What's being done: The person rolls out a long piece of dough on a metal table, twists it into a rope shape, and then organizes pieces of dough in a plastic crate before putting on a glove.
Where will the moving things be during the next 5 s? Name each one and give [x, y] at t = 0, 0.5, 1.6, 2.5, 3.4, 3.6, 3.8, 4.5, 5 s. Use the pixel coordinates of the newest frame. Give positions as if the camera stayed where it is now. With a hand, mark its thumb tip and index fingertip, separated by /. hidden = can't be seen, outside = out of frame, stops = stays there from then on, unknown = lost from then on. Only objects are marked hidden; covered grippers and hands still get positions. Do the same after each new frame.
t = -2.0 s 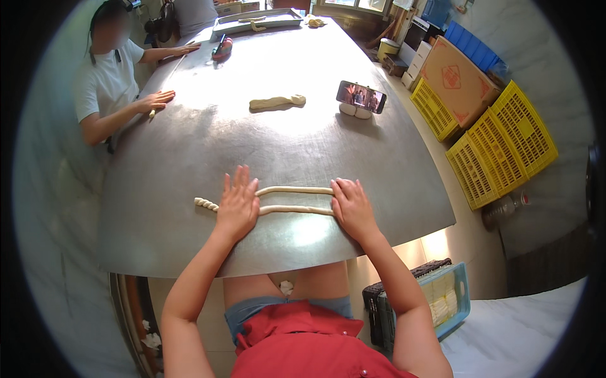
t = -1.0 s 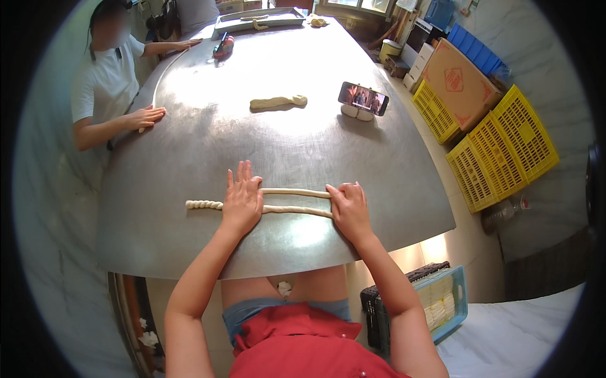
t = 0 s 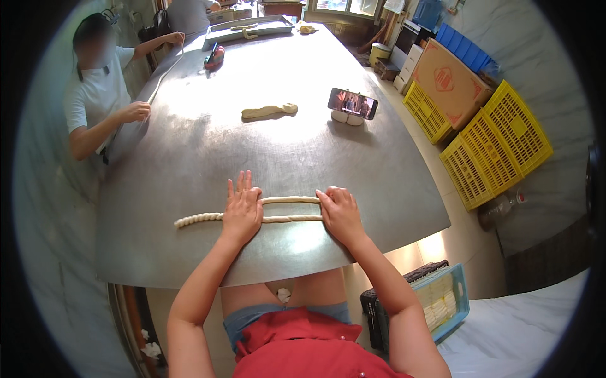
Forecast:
long twisted dough rope: [267, 219] [269, 221] [238, 223] [243, 223] [242, 217] [249, 231] [247, 235] [244, 240] [243, 219]
left hand: [261, 212]/[258, 195] [262, 216]/[261, 200] [274, 234]/[273, 215] [283, 240]/[283, 211] [282, 210]/[279, 195] [290, 261]/[292, 237] [287, 250]/[284, 235] [288, 266]/[287, 253] [294, 235]/[295, 210]
right hand: [325, 210]/[321, 198] [324, 212]/[320, 200] [317, 231]/[316, 212] [316, 228]/[312, 212] [318, 207]/[317, 196] [324, 235]/[318, 219] [324, 235]/[319, 222] [321, 258]/[315, 243] [313, 228]/[311, 210]

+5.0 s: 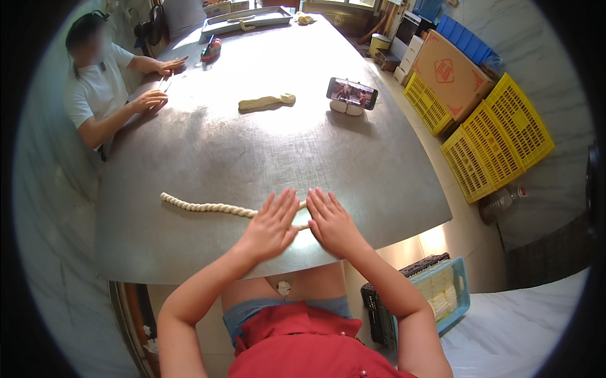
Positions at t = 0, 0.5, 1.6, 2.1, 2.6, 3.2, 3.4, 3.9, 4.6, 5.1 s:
long twisted dough rope: [241, 211] [239, 203] [236, 212] [236, 228] [231, 227] [231, 204] [233, 208] [233, 221] [230, 209] [234, 211]
left hand: [293, 227]/[294, 201] [293, 207]/[292, 185] [290, 193]/[286, 181] [299, 257]/[299, 231] [297, 255]/[299, 237] [293, 190]/[293, 170] [300, 228]/[302, 199] [305, 218]/[298, 196] [313, 206]/[305, 179] [315, 202]/[305, 176]
right hand: [313, 219]/[310, 201] [309, 208]/[309, 191] [311, 196]/[312, 195] [317, 237]/[312, 220] [305, 250]/[304, 234] [303, 191]/[304, 175] [307, 223]/[305, 205] [308, 208]/[310, 207] [314, 198]/[314, 197] [317, 194]/[316, 191]

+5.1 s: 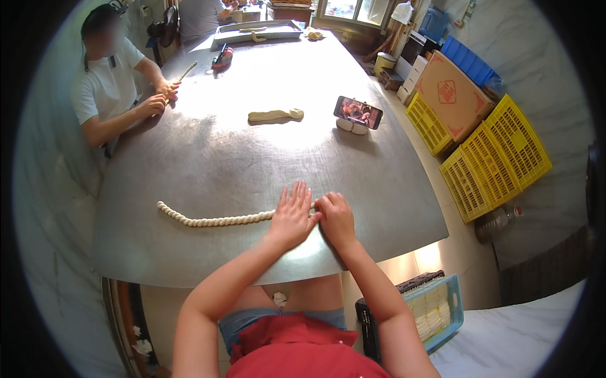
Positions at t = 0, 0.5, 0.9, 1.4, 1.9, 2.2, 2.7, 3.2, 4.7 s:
long twisted dough rope: [239, 220] [241, 224] [237, 223] [235, 216] [226, 223] [240, 230] [276, 159] [284, 168] [248, 242]
left hand: [318, 216]/[309, 191] [323, 230]/[314, 204] [326, 242]/[319, 210] [175, 204]/[173, 194] [169, 229]/[167, 223] [124, 236]/[122, 236] [221, 212]/[217, 194] [236, 254]/[226, 232] [172, 235]/[171, 226]
right hand: [319, 209]/[319, 206] [321, 219]/[322, 217] [323, 230]/[324, 228] [321, 208]/[319, 203] [296, 222]/[295, 209] [374, 214]/[373, 209] [336, 241]/[341, 221] [359, 209]/[361, 194] [322, 238]/[322, 228]

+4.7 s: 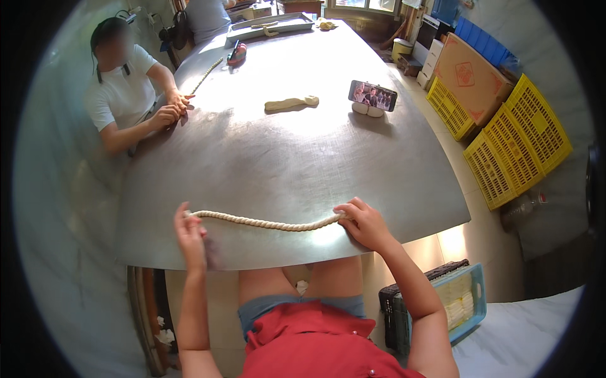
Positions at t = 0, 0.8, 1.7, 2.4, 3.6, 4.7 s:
long twisted dough rope: [267, 225] [303, 207] [304, 202] [280, 160] [293, 189] [319, 134]
left hand: [193, 220]/[193, 212] [206, 207]/[216, 198] [253, 203]/[251, 201] [199, 186]/[196, 178] [126, 224]/[124, 228] [209, 215]/[207, 210]
right hand: [342, 221]/[342, 211] [404, 199]/[399, 190] [361, 202]/[353, 193] [383, 180]/[401, 168] [476, 197]/[479, 198] [404, 196]/[407, 182]

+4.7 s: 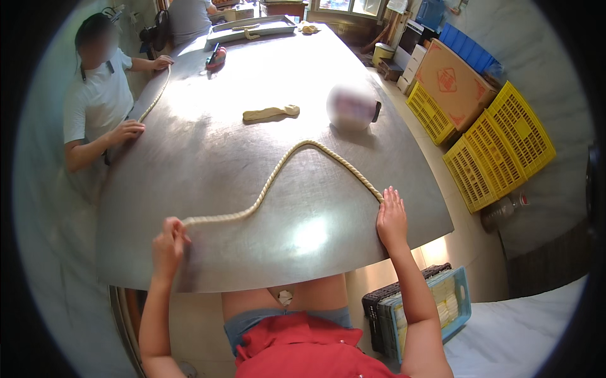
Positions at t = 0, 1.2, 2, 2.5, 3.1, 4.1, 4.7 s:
long twisted dough rope: [295, 148] [263, 239] [274, 235] [254, 141] [261, 149] [272, 281] [281, 123]
left hand: [185, 235]/[183, 230] [141, 257]/[140, 250] [223, 235]/[224, 231] [161, 223]/[158, 208] [216, 245]/[192, 231] [78, 241]/[78, 243] [176, 224]/[175, 224]
right hand: [383, 208]/[386, 193] [389, 194]/[387, 187] [335, 227]/[327, 220] [386, 213]/[389, 194] [382, 196]/[385, 189] [485, 184]/[486, 190] [377, 217]/[395, 201]

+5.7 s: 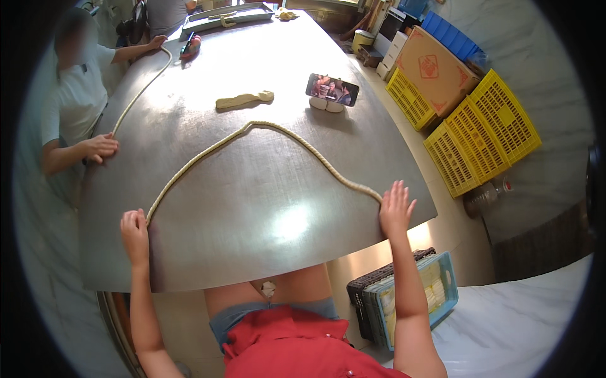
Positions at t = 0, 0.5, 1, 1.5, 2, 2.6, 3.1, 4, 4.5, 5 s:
long twisted dough rope: [258, 123] [259, 130] [248, 145] [245, 157] [244, 168] [257, 207] [222, 237] [227, 154] [213, 161] [227, 194]
left hand: [141, 221]/[138, 215] [152, 253]/[149, 242] [127, 218]/[123, 216] [129, 250]/[126, 239] [118, 222]/[114, 223] [104, 284]/[104, 283] [49, 295]/[51, 294] [203, 278]/[202, 268] [199, 212]/[199, 208] [155, 210]/[150, 208]
right hand: [385, 200]/[398, 185] [389, 205]/[392, 192] [415, 190]/[426, 182] [408, 205]/[407, 192] [426, 190]/[432, 181] [437, 201]/[439, 200] [436, 200]/[436, 201] [311, 222]/[305, 217] [264, 185]/[267, 185] [310, 169]/[311, 162]

